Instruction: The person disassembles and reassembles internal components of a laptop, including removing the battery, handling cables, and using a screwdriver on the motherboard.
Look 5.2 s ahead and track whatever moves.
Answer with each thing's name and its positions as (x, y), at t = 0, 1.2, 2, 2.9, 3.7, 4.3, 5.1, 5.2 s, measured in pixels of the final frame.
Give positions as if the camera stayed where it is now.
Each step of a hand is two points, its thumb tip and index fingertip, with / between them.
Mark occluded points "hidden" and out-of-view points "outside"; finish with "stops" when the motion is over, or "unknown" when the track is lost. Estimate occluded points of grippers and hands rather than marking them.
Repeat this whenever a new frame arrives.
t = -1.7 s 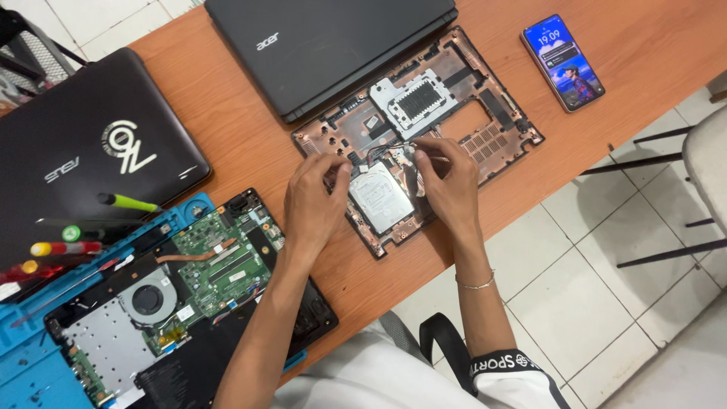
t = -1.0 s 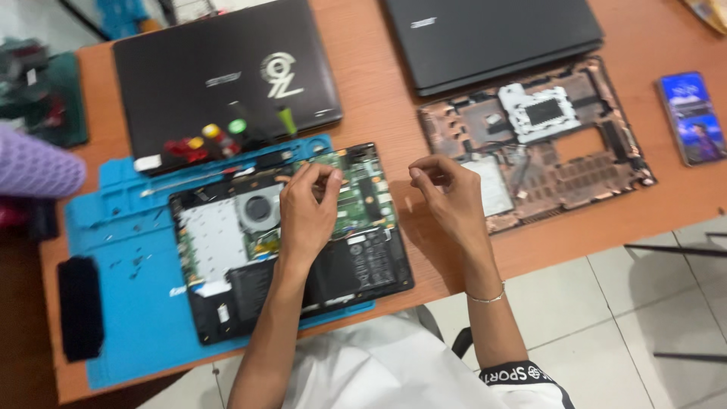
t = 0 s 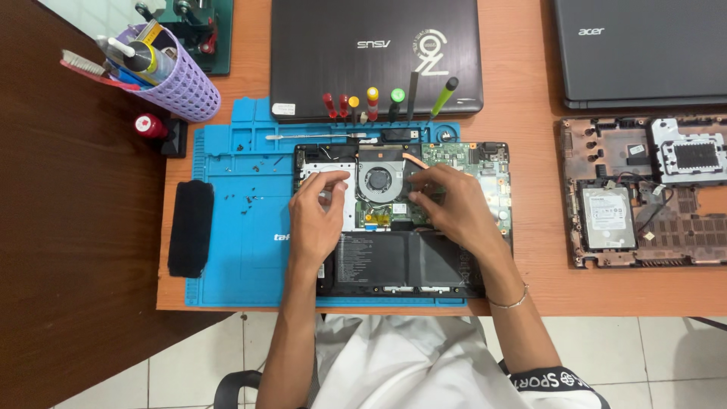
opened laptop with exposed motherboard: (402, 220) (402, 220) (402, 220) (402, 220) (397, 212) (398, 209) (385, 200) (386, 200)
flat black laptop battery: (407, 259) (407, 259) (407, 259) (407, 259) (412, 251) (412, 249) (400, 241) (400, 241)
left hand: (340, 183)/(347, 175) (345, 189)/(353, 174) (341, 189)/(351, 175) (325, 187)/(324, 182) (296, 193)/(292, 170) (294, 198)/(294, 175) (283, 191)/(283, 170) (284, 191)/(287, 170)
right hand: (410, 197)/(411, 179) (411, 192)/(403, 172) (409, 193)/(403, 172) (442, 183)/(443, 178) (481, 196)/(509, 154) (480, 203)/(508, 154) (469, 196)/(492, 145) (467, 195)/(490, 146)

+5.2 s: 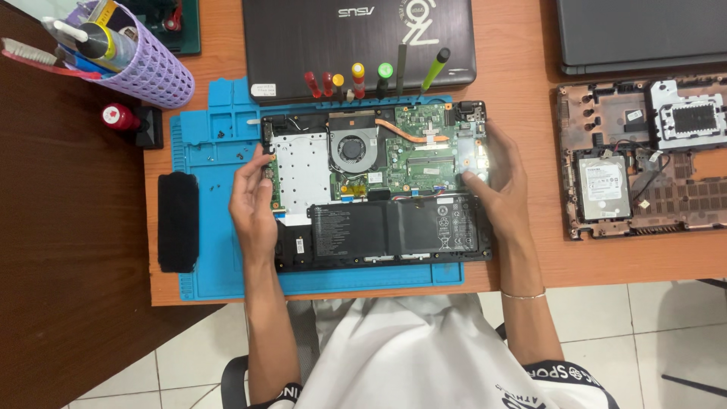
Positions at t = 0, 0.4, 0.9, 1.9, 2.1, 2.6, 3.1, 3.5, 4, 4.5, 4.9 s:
left hand: (269, 182)/(270, 159) (270, 180)/(274, 157) (271, 180)/(275, 158) (289, 163)/(270, 138) (289, 162)/(272, 137) (311, 166)/(308, 159) (418, 193)/(423, 177) (425, 193)/(434, 176) (420, 186)/(434, 172) stops
right hand: (463, 178)/(486, 123) (461, 179)/(486, 125) (462, 179)/(486, 126) (452, 183)/(477, 125) (453, 182)/(479, 127) (453, 187)/(463, 149) (454, 197)/(447, 172) (456, 197)/(444, 173) (455, 197)/(443, 174) (455, 197)/(446, 170) (455, 197)/(444, 169)

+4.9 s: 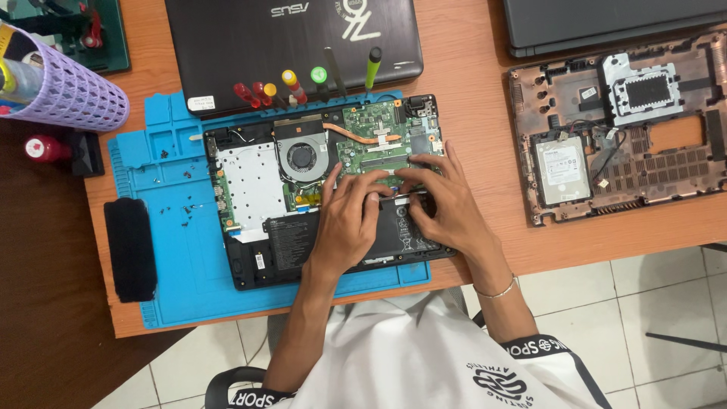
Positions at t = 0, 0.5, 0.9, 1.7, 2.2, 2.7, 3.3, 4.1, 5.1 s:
left hand: (374, 193)/(386, 173) (374, 193)/(387, 174) (374, 192)/(387, 175) (374, 193)/(389, 178) (372, 191)/(383, 174) (297, 215)/(297, 207) (250, 252)/(252, 234) (253, 251)/(250, 234) (258, 249)/(247, 229)
right hand: (414, 198)/(399, 171) (414, 199)/(400, 170) (414, 199)/(400, 170) (413, 200)/(402, 170) (413, 199)/(403, 169) (433, 202)/(431, 180) (464, 218)/(440, 197) (454, 219)/(437, 196) (434, 230)/(435, 190)

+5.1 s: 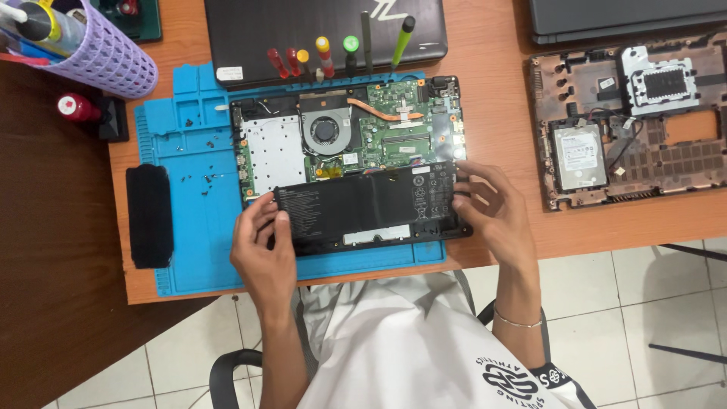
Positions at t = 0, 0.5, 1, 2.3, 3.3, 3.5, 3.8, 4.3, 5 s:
flat black laptop battery: (366, 202) (370, 195) (380, 188) (586, 172) (651, 147) (650, 147) (648, 147) (646, 148) (644, 137)
left hand: (282, 215)/(273, 195) (287, 206)/(272, 185) (297, 200)/(281, 173) (525, 186)/(514, 135) (624, 186)/(606, 140) (623, 184)/(605, 140) (623, 182)/(606, 137) (622, 179)/(605, 137) (574, 175)/(566, 134)
right hand: (455, 206)/(459, 166) (455, 201)/(463, 153) (464, 186)/(473, 145) (698, 195)/(722, 168) outside outside outside outside outside

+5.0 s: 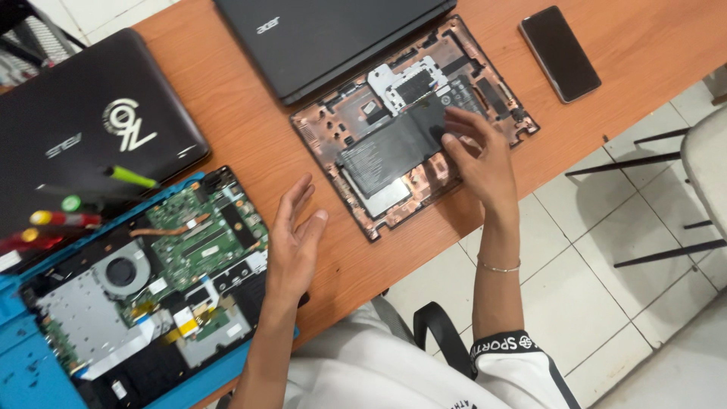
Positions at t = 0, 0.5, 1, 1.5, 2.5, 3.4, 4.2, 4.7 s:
left hand: (320, 214)/(306, 180) (190, 291)/(194, 272) (111, 351)/(123, 341) (89, 349)/(86, 342) (107, 330)/(91, 320) (110, 328)/(91, 318) (101, 259)/(88, 246) (126, 193)/(91, 164)
right hand: (444, 139)/(447, 111) (310, 220)/(307, 206) (239, 248)/(238, 244) (218, 257)/(206, 241) (221, 256)/(210, 251) (227, 254)/(217, 244) (182, 222)/(176, 207) (189, 210)/(176, 167)

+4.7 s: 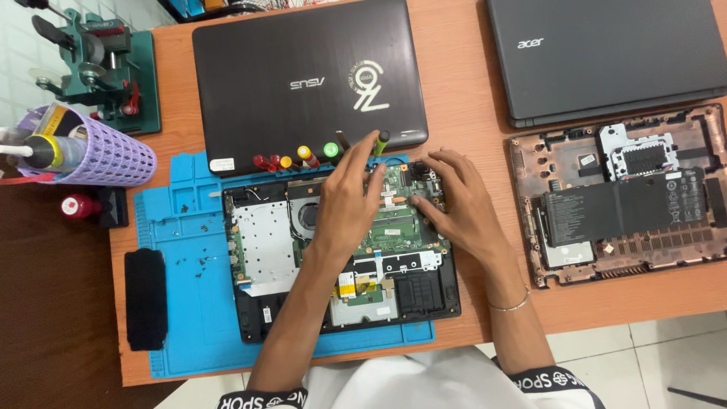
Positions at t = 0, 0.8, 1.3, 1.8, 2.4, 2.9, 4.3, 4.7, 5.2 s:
lime green screwdriver with black cap: (381, 144) (374, 156) (372, 144) (367, 177) (360, 188) (364, 193) hidden hidden hidden
left hand: (384, 167)/(374, 131) (383, 157)/(371, 148) (382, 150)/(370, 140) (380, 183)/(374, 170) (370, 193)/(365, 184) (372, 202)/(376, 180) (393, 197)/(372, 199) (366, 208)/(375, 197) (366, 205)/(370, 201)
right hand: (412, 202)/(425, 160) (413, 201)/(421, 162) (413, 201)/(417, 169) (408, 209)/(408, 193) (402, 209)/(402, 196) (402, 209)/(403, 197) stops

